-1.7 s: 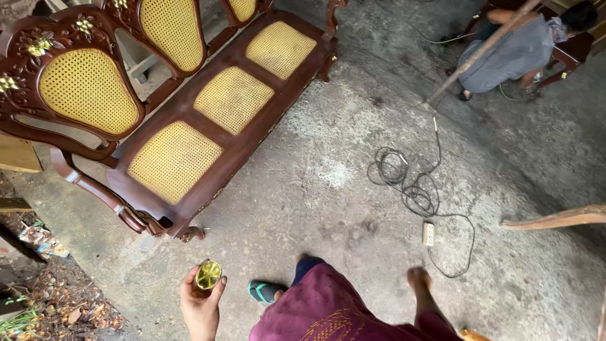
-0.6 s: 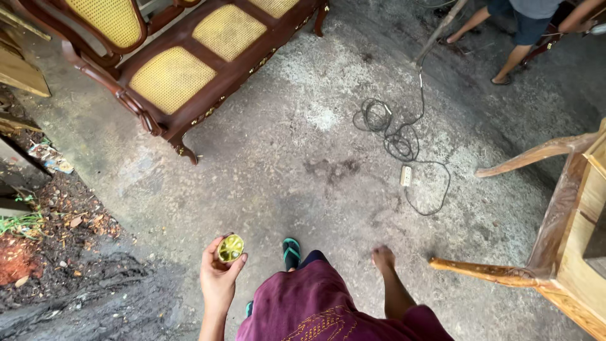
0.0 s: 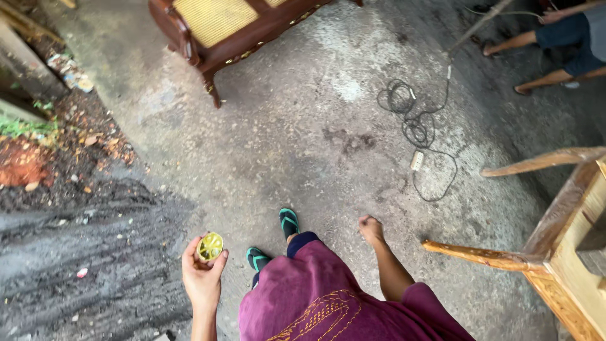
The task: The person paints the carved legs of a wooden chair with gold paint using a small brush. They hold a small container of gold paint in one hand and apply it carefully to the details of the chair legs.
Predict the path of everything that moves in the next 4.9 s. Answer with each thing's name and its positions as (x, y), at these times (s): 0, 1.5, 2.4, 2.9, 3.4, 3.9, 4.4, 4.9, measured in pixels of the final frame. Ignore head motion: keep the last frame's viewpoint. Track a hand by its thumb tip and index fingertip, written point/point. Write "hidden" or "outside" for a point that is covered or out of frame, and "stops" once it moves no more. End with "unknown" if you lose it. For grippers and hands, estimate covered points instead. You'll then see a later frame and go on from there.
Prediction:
small gold paint container: (210, 247) (207, 260) (163, 252) (116, 142) (126, 51) (156, 66) (161, 69) (168, 71)
thin paintbrush: hidden (367, 243) (333, 207) (242, 95) (173, 33) (165, 64) (172, 70) (179, 75)
left hand: (224, 255)/(200, 239) (222, 266)/(197, 249) (180, 257)/(150, 245) (129, 148)/(103, 133) (132, 59)/(120, 44) (157, 73)/(152, 60) (162, 75)/(157, 62) (169, 79)/(164, 64)
right hand: (353, 211)/(354, 215) (355, 237)/(355, 236) (321, 207)/(321, 204) (243, 94)/(244, 92) (171, 36)/(172, 32) (163, 64)/(163, 61) (169, 69)/(170, 66) (174, 73)/(176, 71)

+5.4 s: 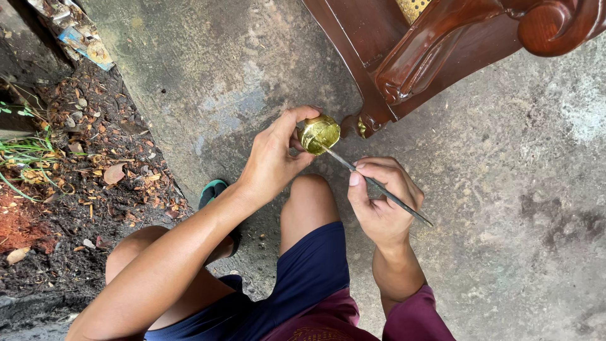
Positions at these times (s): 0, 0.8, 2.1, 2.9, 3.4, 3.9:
small gold paint container: (319, 134) (322, 143) (325, 120) (318, 120) (323, 119) (328, 123)
thin paintbrush: (376, 184) (397, 157) (392, 160) (388, 156) (400, 171) (449, 192)
left hand: (312, 155)/(314, 112) (316, 162)/(316, 119) (328, 141)/(313, 99) (321, 140)/(306, 98) (324, 141)/(310, 100) (332, 144)/(323, 103)
right hand: (354, 172)/(364, 169) (402, 151)/(399, 154) (389, 151)/(388, 151) (387, 146)/(383, 148) (395, 160)/(399, 161) (438, 190)/(450, 185)

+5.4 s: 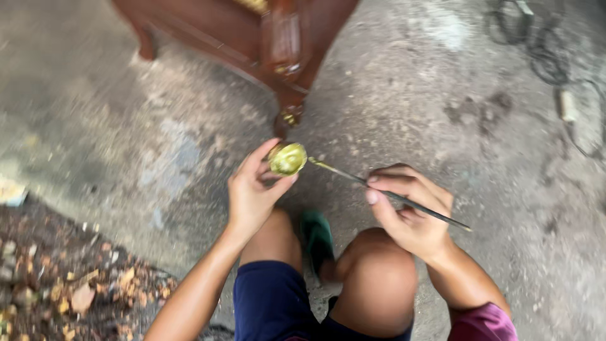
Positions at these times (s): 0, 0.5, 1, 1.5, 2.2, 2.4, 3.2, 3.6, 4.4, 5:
small gold paint container: (288, 159) (266, 156) (265, 151) (262, 141) (273, 139) (274, 140) (273, 141) (272, 141) (274, 140) (266, 140)
thin paintbrush: (389, 193) (322, 169) (327, 153) (340, 125) (307, 124) (307, 122) (307, 122) (305, 122) (308, 120) (305, 147)
left hand: (291, 176)/(273, 141) (273, 171)/(252, 139) (272, 165)/(251, 133) (272, 151)/(247, 123) (281, 150)/(259, 128) (281, 151)/(260, 128) (279, 153)/(259, 130) (279, 152)/(259, 130) (280, 151)/(260, 129) (272, 151)/(251, 128)
right hand: (367, 191)/(373, 183) (303, 169)/(304, 161) (311, 156)/(313, 148) (342, 125)/(340, 123) (306, 118)/(301, 116) (308, 117)/(301, 116) (307, 115)/(300, 115) (306, 116)/(299, 117) (305, 115)/(301, 113) (291, 147)/(294, 140)

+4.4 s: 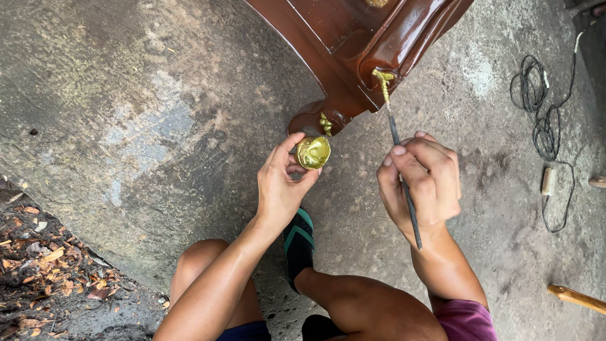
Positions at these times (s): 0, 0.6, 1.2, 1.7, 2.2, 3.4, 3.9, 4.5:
small gold paint container: (313, 152) (306, 151) (306, 149) (302, 143) (299, 139) (304, 139) stops
thin paintbrush: (400, 159) (373, 187) (365, 183) (384, 147) (422, 164) (400, 158) (404, 159) (404, 163)
left hand: (316, 168)/(300, 132) (307, 165)/(294, 130) (310, 162)/(295, 129) (307, 158)/(290, 125) (307, 152)/(285, 121) (310, 153)/(291, 121) stops
right hand: (391, 148)/(398, 149) (352, 179)/(361, 173) (340, 177)/(347, 171) (383, 144)/(382, 145) (429, 168)/(428, 157) (394, 153)/(401, 157) (395, 154)/(405, 159) (397, 154)/(400, 159)

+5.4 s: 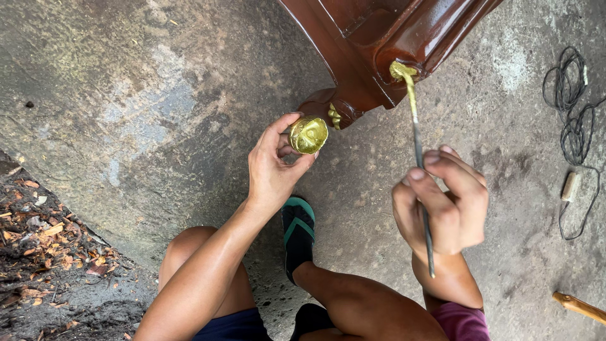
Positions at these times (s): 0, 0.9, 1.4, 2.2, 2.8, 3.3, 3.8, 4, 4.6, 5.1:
thin paintbrush: (420, 173) (396, 191) (368, 183) (402, 153) (430, 178) (431, 178) (467, 196) (465, 180) (466, 167) (473, 171)
right hand: (414, 164)/(416, 172) (378, 179)/(389, 175) (345, 175)/(354, 168) (415, 151)/(408, 151) (420, 178)/(439, 183) (420, 173)/(437, 179) (454, 189)/(480, 188) (450, 166)/(477, 168) (456, 159)/(480, 160) (467, 166)/(488, 166)

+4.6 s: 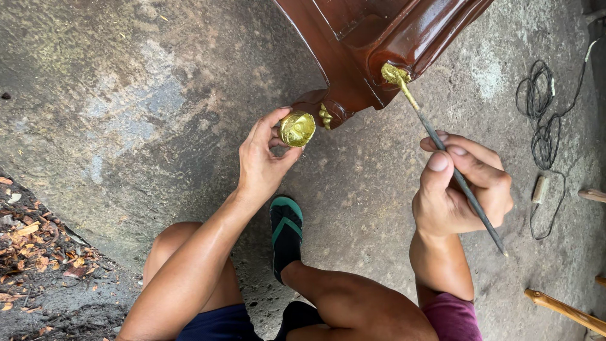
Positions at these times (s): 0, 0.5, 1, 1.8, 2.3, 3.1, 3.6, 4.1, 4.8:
thin paintbrush: (450, 163) (457, 167) (452, 166) (478, 177) (465, 163) (451, 146) (451, 146) (455, 148) (450, 148)
right hand: (441, 156)/(462, 157) (451, 162)/(469, 162) (446, 164)/(466, 164) (477, 183)/(490, 176) (463, 162)/(469, 162) (452, 151)/(458, 149) (457, 152)/(460, 150) (458, 153)/(466, 148) (453, 155)/(461, 151)

